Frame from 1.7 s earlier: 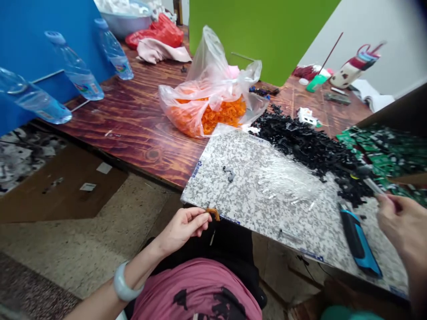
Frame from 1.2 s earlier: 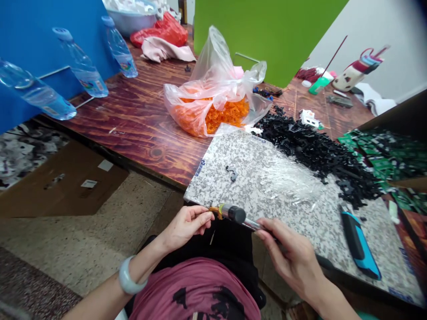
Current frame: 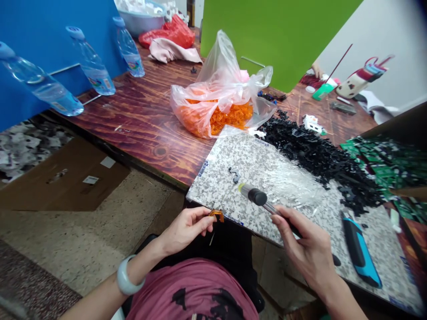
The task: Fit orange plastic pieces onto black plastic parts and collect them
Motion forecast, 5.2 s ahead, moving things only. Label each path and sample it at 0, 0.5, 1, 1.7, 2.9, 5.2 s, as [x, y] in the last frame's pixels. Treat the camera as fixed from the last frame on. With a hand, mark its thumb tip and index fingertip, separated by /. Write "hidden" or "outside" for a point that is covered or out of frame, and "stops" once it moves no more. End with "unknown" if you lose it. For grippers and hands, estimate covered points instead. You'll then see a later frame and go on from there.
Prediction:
small mallet with black handle: [290, 225] [301, 231] [288, 236] [314, 234] [341, 230] [341, 230]
orange and black plastic assembly: [217, 215] [223, 221] [224, 215] [227, 224] [259, 249] hidden
left hand: [217, 218]/[218, 224] [216, 228]/[224, 224] [225, 219]/[222, 225] [227, 228]/[228, 232] [251, 252]/[261, 248] unknown
right hand: [275, 219]/[271, 213] [282, 222]/[278, 216] [275, 230]/[269, 223] [296, 231]/[291, 224] [268, 260]/[264, 248] [343, 164]/[345, 161]

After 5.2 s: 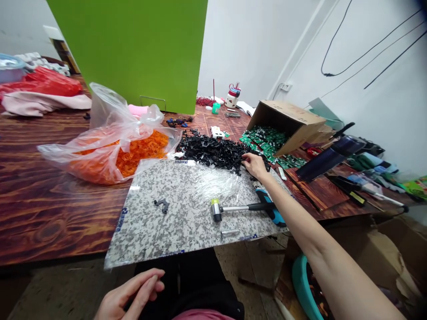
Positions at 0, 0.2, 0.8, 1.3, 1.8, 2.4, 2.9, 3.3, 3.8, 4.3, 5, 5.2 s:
black plastic part: [242, 159] [245, 160] [190, 257] [179, 246] [171, 241] [165, 234] [165, 237] [163, 238] [164, 239] [163, 240] [162, 245] [165, 248]
right hand: [241, 158]/[241, 155] [243, 161]/[243, 160] [201, 248]/[197, 259] [208, 178]/[206, 178] [205, 174]/[206, 176] [170, 249]/[166, 255] [170, 251]/[167, 258] [169, 252]/[164, 260] [167, 253]/[164, 263] [166, 254]/[165, 264] [170, 250]/[171, 250] [173, 251]/[171, 249]

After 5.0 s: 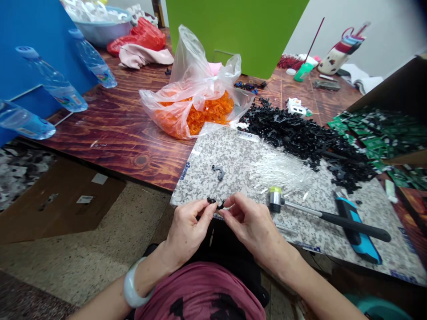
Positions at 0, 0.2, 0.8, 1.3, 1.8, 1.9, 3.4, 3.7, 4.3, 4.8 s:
black plastic part: [217, 204] [219, 208] [214, 215] [215, 213] [213, 215] [213, 214] [240, 226] [254, 230] [243, 217] [228, 206]
left hand: [214, 206]/[211, 223] [213, 209]/[211, 225] [215, 215]/[212, 232] [214, 208]/[212, 222] [215, 213]/[210, 229] [214, 213]/[210, 230] unknown
right hand: [223, 212]/[225, 212] [225, 214]/[224, 212] [222, 222]/[220, 217] [223, 221]/[224, 209] [220, 217]/[225, 227] [220, 217]/[225, 227] [247, 236]/[237, 232] [268, 243]/[251, 242] [248, 216]/[245, 223] [237, 183]/[234, 183]

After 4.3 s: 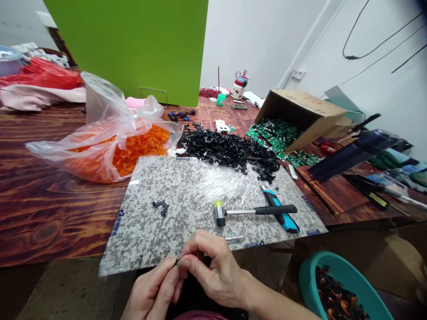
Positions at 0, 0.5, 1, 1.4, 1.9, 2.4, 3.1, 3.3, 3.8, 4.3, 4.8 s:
black plastic part: [177, 261] [169, 251] [148, 254] [135, 253] [128, 249] [145, 244] [155, 250] stops
orange plastic piece: hidden hidden hidden hidden [144, 157] [146, 254] [158, 254] [161, 251] stops
right hand: [181, 258]/[182, 267] [175, 220]/[174, 220] [152, 164]/[152, 164] [143, 151]/[145, 147] [146, 155]/[148, 161] [156, 254]/[148, 239] [169, 244]/[161, 245] [171, 241]/[163, 244] [170, 239]/[164, 240] [168, 246]/[162, 240] [168, 247]/[160, 244]

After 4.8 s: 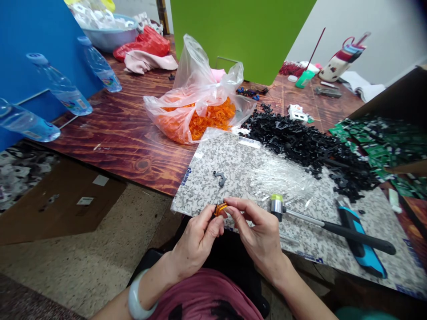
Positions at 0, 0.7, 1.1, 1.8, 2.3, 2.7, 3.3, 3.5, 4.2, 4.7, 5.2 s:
black plastic part: [220, 207] [224, 218] [225, 226] [225, 229] [226, 228] [226, 228] [226, 230] [226, 230] [227, 230] [229, 233] [239, 244]
orange plastic piece: [222, 209] [223, 222] [225, 230] [225, 233] [226, 232] [226, 233] [226, 234] [226, 234] [227, 234] [229, 236] [238, 248]
left hand: [220, 218]/[222, 231] [219, 228]/[222, 241] [221, 233]/[229, 238] [224, 239]/[227, 247] [224, 237]/[225, 241] [224, 238]/[222, 244] [224, 239]/[222, 247] [225, 240]/[223, 248] [225, 239]/[222, 248] [226, 245]/[230, 241] [237, 253]/[238, 261]
right hand: [232, 210]/[225, 205] [228, 223]/[223, 217] [227, 234]/[225, 228] [229, 236]/[226, 233] [230, 237]/[227, 230] [228, 238]/[226, 232] [227, 239]/[227, 234] [227, 239]/[226, 236] [229, 239]/[229, 234] [232, 242]/[232, 235] [246, 252]/[242, 251]

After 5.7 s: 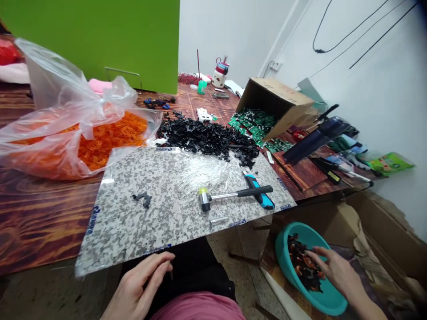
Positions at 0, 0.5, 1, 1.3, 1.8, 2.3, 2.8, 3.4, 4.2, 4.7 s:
black plastic part: hidden [242, 155] [233, 156] [172, 234] [156, 240] [145, 242] [140, 239] [138, 241] [139, 245] [135, 247]
thin silvery pin: hidden hidden hidden hidden hidden [182, 174] [134, 237] [131, 253] [134, 259] hidden
right hand: [304, 247]/[307, 249] [244, 154]/[245, 151] [235, 161]/[237, 161] [185, 238]/[181, 238] [182, 177]/[183, 178] [183, 173]/[183, 173] [148, 242]/[138, 242] [146, 258]/[135, 266] [142, 266]/[134, 276] [142, 263]/[139, 268]

